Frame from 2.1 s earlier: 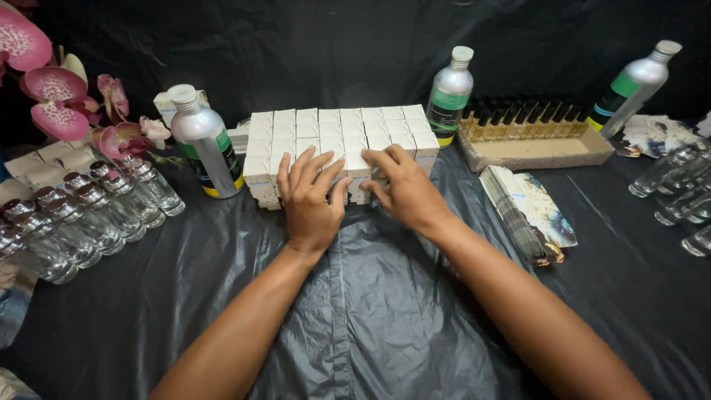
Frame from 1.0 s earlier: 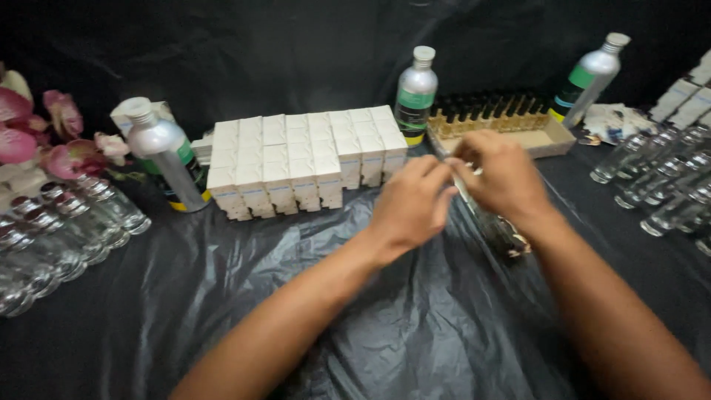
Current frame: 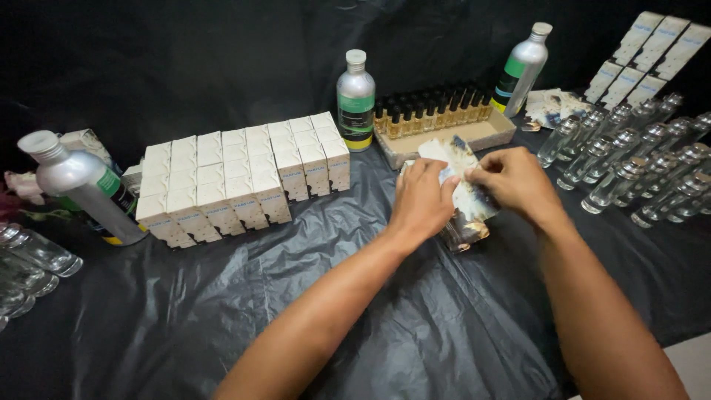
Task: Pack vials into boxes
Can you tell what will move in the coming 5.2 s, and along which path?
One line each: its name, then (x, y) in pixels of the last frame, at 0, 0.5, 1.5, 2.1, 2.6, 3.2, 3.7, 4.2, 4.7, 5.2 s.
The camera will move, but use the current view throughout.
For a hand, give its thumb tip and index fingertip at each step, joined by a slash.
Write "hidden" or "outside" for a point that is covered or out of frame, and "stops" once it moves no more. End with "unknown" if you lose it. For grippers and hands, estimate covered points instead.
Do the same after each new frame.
printed perfume carton: (460, 183) (386, 170) (302, 174) (301, 160) (304, 162) (289, 163) (295, 161) (318, 171) (323, 182) (321, 189)
left hand: (456, 179)/(446, 167) (391, 162)/(362, 137) (316, 171)/(307, 155) (297, 158)/(296, 143) (299, 157)/(289, 150) (284, 159)/(277, 148) (325, 189)/(293, 138) (339, 199)/(323, 155) (343, 206)/(328, 167) (338, 210)/(322, 177)
right hand: (464, 178)/(474, 180) (386, 197)/(375, 128) (320, 174)/(327, 112) (309, 158)/(324, 145) (318, 143)/(335, 140) (313, 148)/(324, 111) (316, 175)/(315, 141) (338, 90)/(328, 108) (324, 113)/(318, 128) (310, 148)/(310, 140)

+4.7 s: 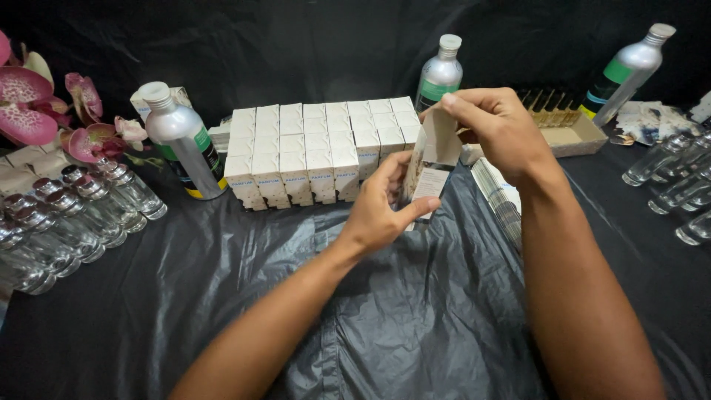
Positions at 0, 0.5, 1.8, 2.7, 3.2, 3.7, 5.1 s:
printed perfume carton: (429, 172) (423, 180) (421, 181) (421, 182) (421, 182) (386, 147) (430, 194)
left hand: (439, 202)/(425, 157) (432, 205)/(417, 167) (430, 205)/(414, 169) (430, 207)/(414, 170) (431, 206)/(415, 169) (413, 165)/(382, 142) (445, 209)/(430, 174)
right hand: (441, 97)/(429, 113) (413, 133)/(414, 125) (422, 130)/(409, 124) (416, 135)/(408, 127) (421, 149)/(405, 127) (412, 194)/(404, 144) (428, 135)/(427, 130)

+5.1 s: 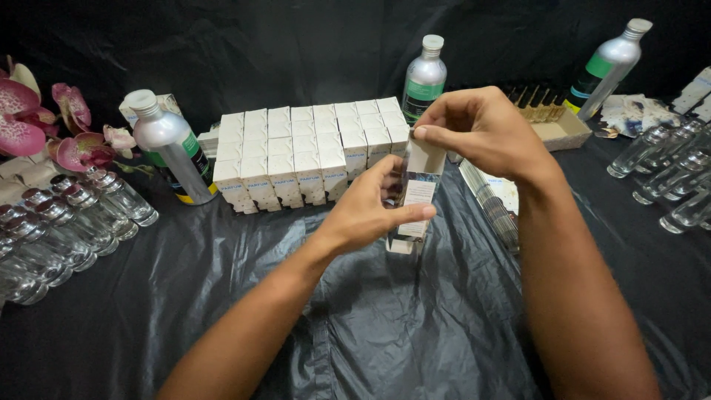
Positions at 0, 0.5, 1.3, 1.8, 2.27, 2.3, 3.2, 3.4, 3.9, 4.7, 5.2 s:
printed perfume carton: (418, 194) (418, 194) (416, 194) (417, 195) (416, 195) (416, 195) (416, 175) (408, 171) (409, 181) (404, 185) (402, 171)
left hand: (433, 209)/(418, 174) (436, 206)/(420, 175) (435, 206)/(418, 174) (435, 207)/(418, 176) (434, 208)/(417, 177) (433, 208)/(417, 177) (424, 202)/(406, 137) (416, 192)/(393, 125) (417, 193)/(408, 145) (413, 186)/(385, 140) (397, 162)/(356, 135)
right hand: (413, 136)/(413, 131) (413, 140)/(410, 131) (422, 136)/(412, 129) (413, 139)/(409, 132) (411, 141)/(410, 134) (410, 141)/(410, 134) (435, 98)/(443, 91) (436, 125)/(431, 121) (431, 126)/(429, 107) (404, 156)/(406, 145) (416, 187)/(412, 141)

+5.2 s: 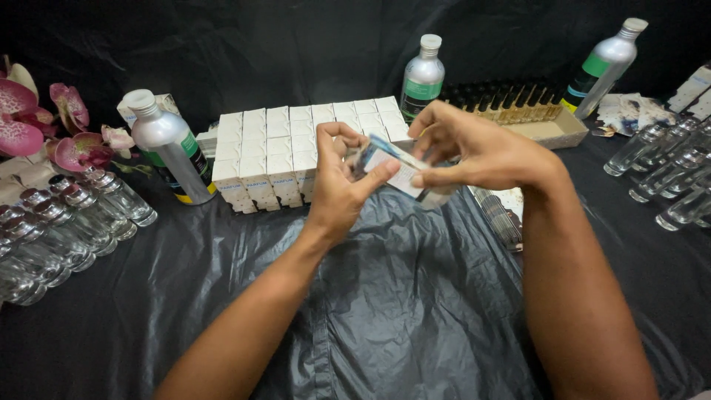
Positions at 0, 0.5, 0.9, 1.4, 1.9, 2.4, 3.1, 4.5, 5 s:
printed perfume carton: (400, 170) (440, 194) (450, 182) (450, 181) (450, 179) (434, 185) (389, 204) stops
small amber vial with black cap: hidden hidden hidden hidden (461, 126) (472, 84) (390, 185) hidden hidden
left hand: (395, 161)/(354, 134) (436, 225)/(436, 186) (456, 203)/(443, 160) (453, 196)/(441, 166) (450, 196)/(439, 165) (441, 200)/(429, 167) (395, 217)/(381, 183) (392, 219)/(375, 169) (395, 216)/(378, 173)
right hand: (415, 186)/(410, 140) (425, 154)/(430, 105) (477, 102)/(476, 103) (463, 125)/(457, 116) (463, 129)/(460, 121) (486, 72)/(488, 66) (394, 168)/(386, 161) (388, 173)/(390, 167) (404, 205)/(394, 184)

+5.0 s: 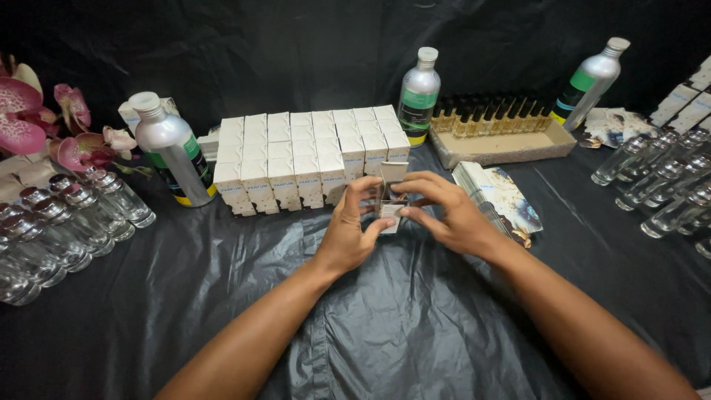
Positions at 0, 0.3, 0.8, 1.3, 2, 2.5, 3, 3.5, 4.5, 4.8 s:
printed perfume carton: (390, 208) (389, 207) (387, 210) (386, 210) (384, 209) (390, 209) (372, 179) (356, 182) (353, 183) (362, 180)
left hand: (392, 219)/(377, 178) (392, 217)/(376, 179) (389, 214)/(390, 190) (387, 210)/(379, 192) (382, 207)/(383, 193) (388, 219)/(386, 185) (326, 186)/(334, 159) (331, 185)/(332, 164) (349, 179)/(340, 168) (354, 176)/(352, 164)
right hand: (401, 209)/(392, 188) (395, 204)/(390, 183) (408, 181)/(405, 166) (389, 189)/(391, 185) (395, 209)/(389, 201) (385, 220)/(393, 194) (373, 181)/(376, 164) (354, 180)/(355, 168) (358, 181)/(355, 170) (368, 180)/(365, 161)

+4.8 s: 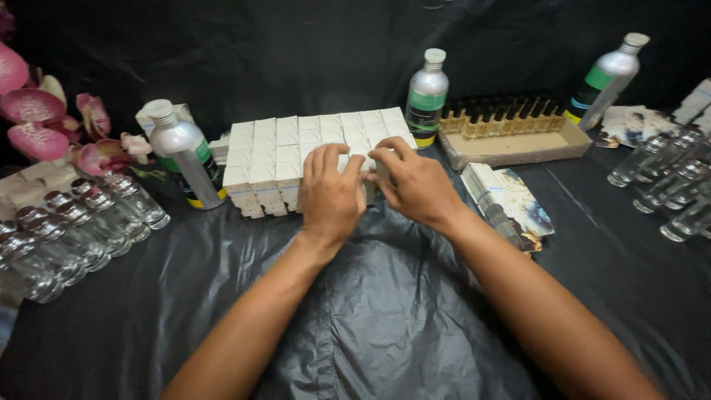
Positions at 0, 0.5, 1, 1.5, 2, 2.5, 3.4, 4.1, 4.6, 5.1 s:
printed perfume carton: (520, 201) (520, 201) (522, 193) (515, 149) (372, 142) (328, 131) (323, 127) (329, 137) (335, 148) (347, 154)
left hand: (362, 173)/(359, 161) (482, 190)/(480, 178) (502, 206)/(494, 195) (519, 165)/(480, 149) (423, 165)/(408, 132) (371, 146)/(366, 151) (359, 133)/(358, 139) (355, 137)/(367, 135) (387, 184)/(380, 152) (397, 201)/(391, 165)
right hand: (375, 177)/(372, 158) (497, 186)/(503, 176) (508, 195)/(527, 188) (509, 153)/(509, 125) (404, 148)/(412, 113) (385, 132)/(405, 127) (383, 118)/(402, 125) (390, 161)/(389, 123) (417, 74)/(418, 92) (394, 118)/(396, 123)

